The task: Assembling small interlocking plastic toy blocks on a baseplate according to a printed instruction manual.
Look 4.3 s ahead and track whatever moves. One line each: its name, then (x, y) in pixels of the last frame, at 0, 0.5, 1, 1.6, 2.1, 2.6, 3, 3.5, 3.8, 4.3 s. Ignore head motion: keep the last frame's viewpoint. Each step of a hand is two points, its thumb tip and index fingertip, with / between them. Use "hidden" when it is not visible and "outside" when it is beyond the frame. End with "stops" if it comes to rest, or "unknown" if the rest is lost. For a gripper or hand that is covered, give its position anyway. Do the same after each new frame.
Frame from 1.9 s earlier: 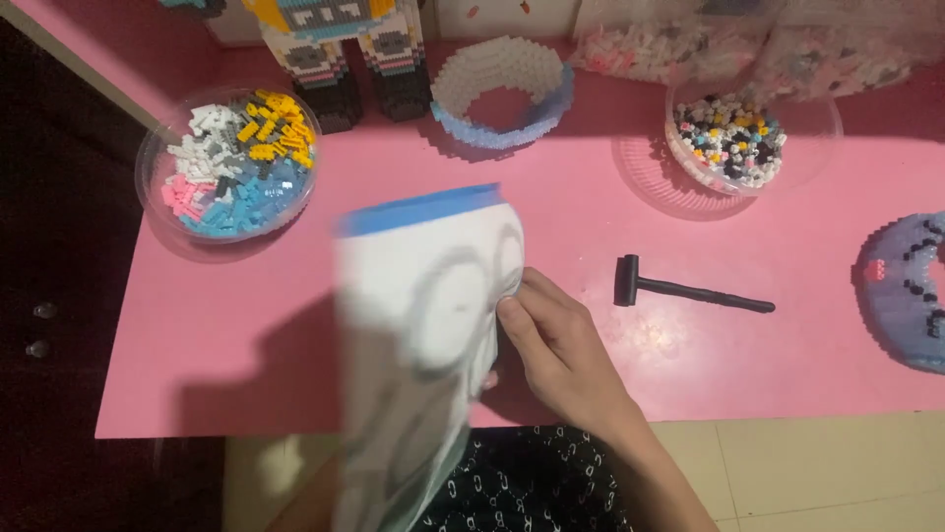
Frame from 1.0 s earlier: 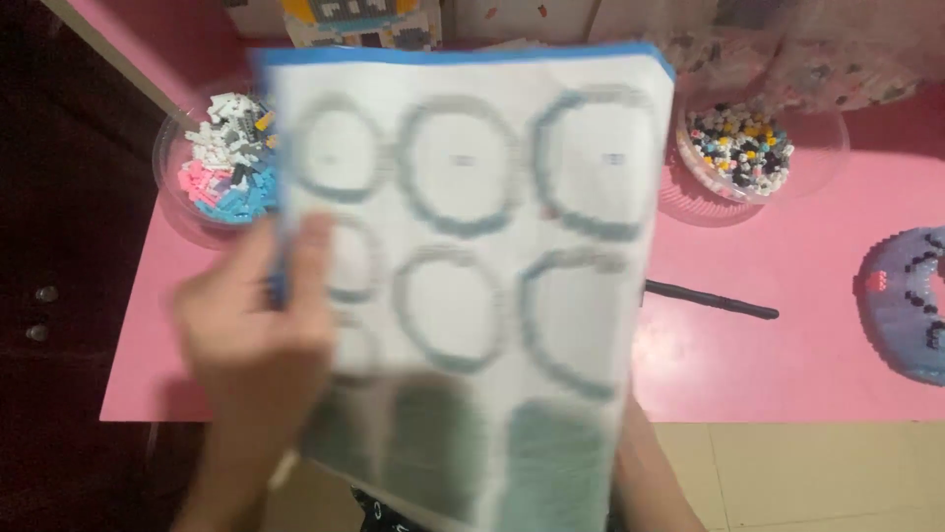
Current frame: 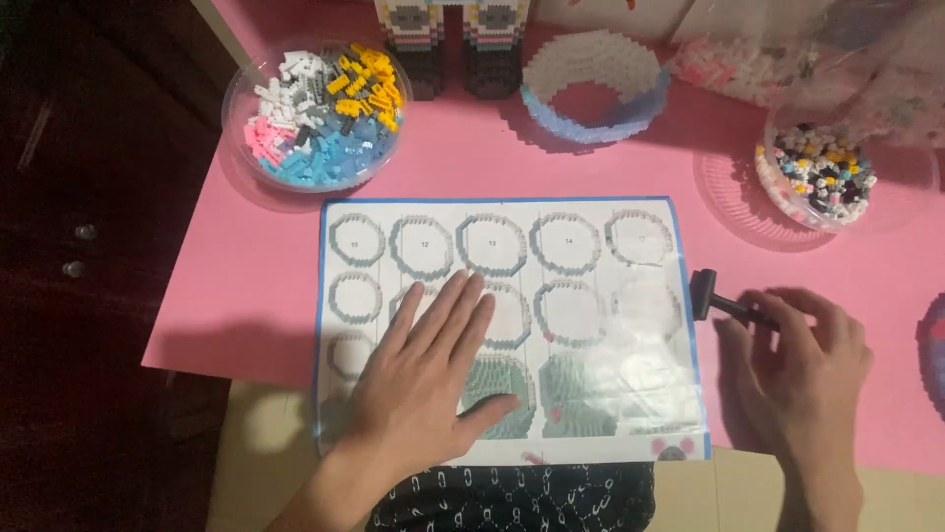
blue-bordered instruction sheet: (509, 328) (545, 321) (548, 305) (547, 305) (565, 283) stops
small black toy hammer: (746, 312) (772, 314) (703, 264) (724, 265) stops
blue and white block ring with black and pink face details: (935, 352) (935, 352) (935, 352) (935, 352) (935, 352) (935, 352) outside outside outside (850, 308)
left hand: (523, 401)/(488, 293) (541, 360)/(511, 247) (523, 315)/(487, 203) (519, 292)/(483, 190) (534, 310)/(525, 232) (529, 315)/(515, 242) (525, 319)/(509, 243) (521, 321)/(510, 245) (523, 321)/(514, 246) (521, 325)/(526, 242)
right hand: (731, 329)/(756, 298) (783, 328)/(790, 319) (609, 305)/(639, 279) (605, 317)/(627, 251) (539, 337)/(551, 266) (934, 360)/outside (937, 362)/outside outside outside outside

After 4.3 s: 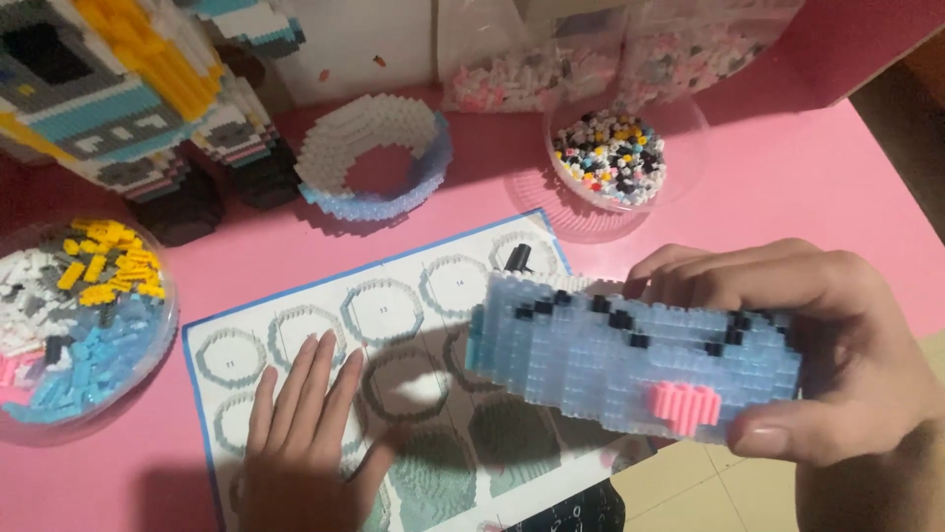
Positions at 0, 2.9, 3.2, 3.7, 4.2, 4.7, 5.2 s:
small black toy hammer: (532, 273) (532, 273) (532, 273) (532, 273) (532, 273) (496, 310) (265, 380)
left hand: (394, 438)/(360, 353) (319, 397)/(310, 351) (330, 394)/(320, 357) (314, 459)/(292, 441) (284, 494)/(217, 450) (235, 470)/(186, 448) (217, 457)/(174, 430)

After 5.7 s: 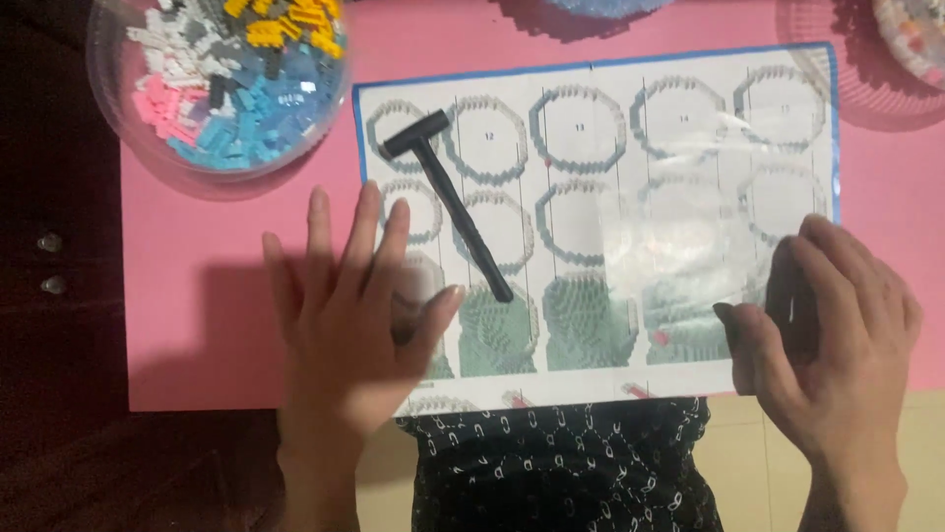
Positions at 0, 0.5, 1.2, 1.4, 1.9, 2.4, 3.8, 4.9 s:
tiny translucent blue block: hidden hidden hidden hidden hidden hidden (305, 125) (211, 263)
left hand: (455, 292)/(403, 208) (464, 296)/(407, 211) (431, 282)/(382, 207) (439, 286)/(392, 210) (438, 293)/(395, 212) (452, 293)/(395, 215) (148, 207)/(106, 199) (191, 267)/(219, 262)
right hand: (751, 302)/(799, 249) (734, 305)/(783, 235) (762, 288)/(793, 227) (764, 290)/(800, 229) (788, 317)/(762, 328) (777, 322)/(768, 348) (320, 131)/(321, 122) (264, 109)/(271, 93)

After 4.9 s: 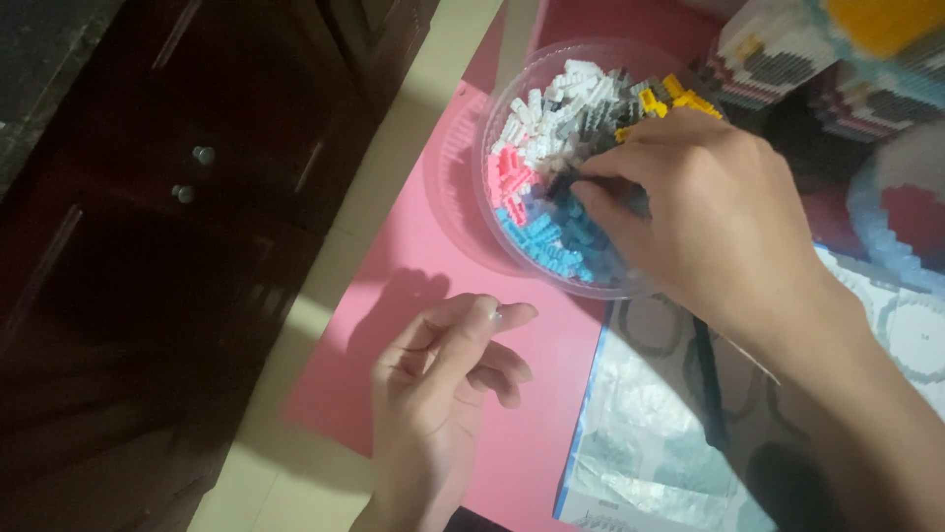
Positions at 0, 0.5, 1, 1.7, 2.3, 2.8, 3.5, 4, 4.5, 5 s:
tiny translucent blue block: (496, 315) (495, 354) (777, 526) (871, 441) (883, 421) (900, 410) (895, 408) (912, 422) (908, 375) (881, 414)
tiny translucent blue block: hidden hidden (796, 394) (892, 450) (876, 419) (898, 409) (900, 409) (880, 410) (934, 411) (931, 425)
left hand: (482, 314)/(498, 315) (489, 374)/(496, 356) (746, 512)/(746, 488) (876, 460)/(895, 435) (925, 478)/(914, 412) (941, 456)/(908, 409) outside/(899, 397) outside/(904, 400) (941, 405)/(918, 365) (919, 415)/(886, 377)

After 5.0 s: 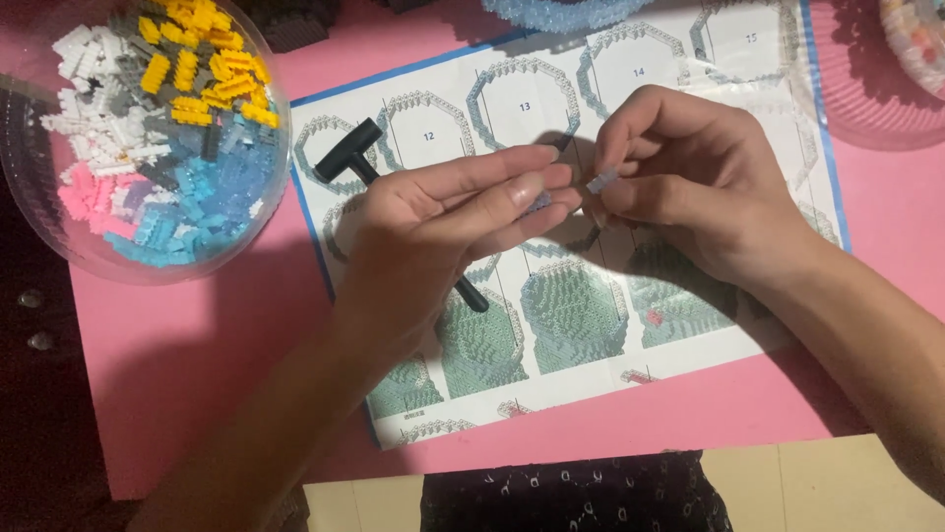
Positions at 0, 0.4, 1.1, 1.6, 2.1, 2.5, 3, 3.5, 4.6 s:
tiny translucent blue block: (537, 202) (536, 193) (556, 202) stops
tiny translucent blue block: (602, 180) (627, 165) (577, 193) (577, 195) stops
left hand: (534, 192)/(551, 155) (547, 215)/(562, 162) (543, 205)/(572, 175) (543, 209)/(566, 174) (542, 212)/(565, 175) (541, 212)/(565, 175) (544, 217)/(562, 171) (541, 216)/(559, 171) (549, 216)/(565, 176)
right hand: (606, 195)/(607, 176) (628, 183)/(632, 160) (599, 187)/(598, 181) (598, 182)/(594, 177) (592, 187)/(591, 181) (591, 183)/(591, 182) (591, 183)/(587, 179) (592, 178)/(591, 183) (584, 185)/(589, 185)

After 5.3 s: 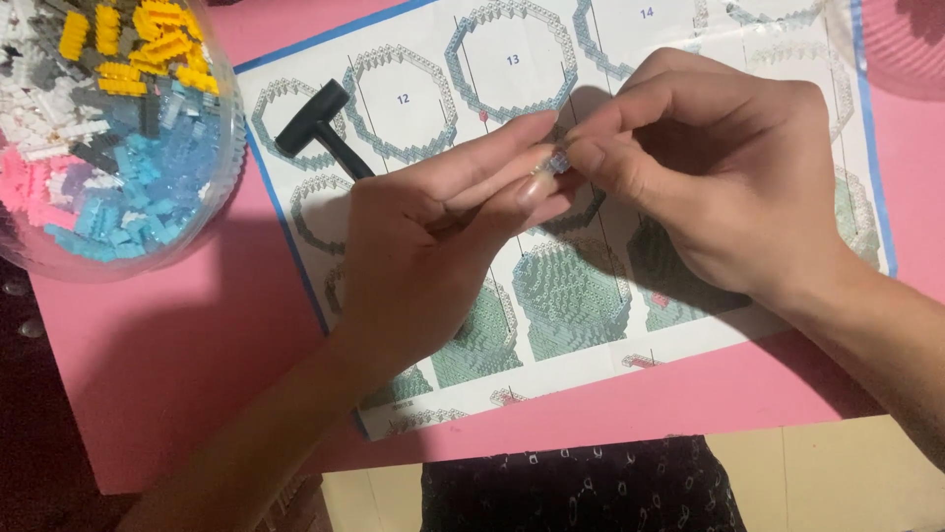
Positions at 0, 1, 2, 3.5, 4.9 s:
tiny translucent blue block: (548, 170) (534, 189) (569, 188) (550, 194) (542, 210)
tiny translucent blue block: (560, 161) (573, 179) (590, 179) (583, 205) (580, 217)
left hand: (543, 196)/(543, 124) (557, 206)/(547, 113) (555, 209)/(563, 165) (554, 212)/(565, 189) (561, 230)/(570, 216)
right hand: (574, 146)/(584, 141) (596, 168)/(599, 155) (588, 184)/(599, 169) (579, 215)/(606, 180) (580, 233)/(596, 195)

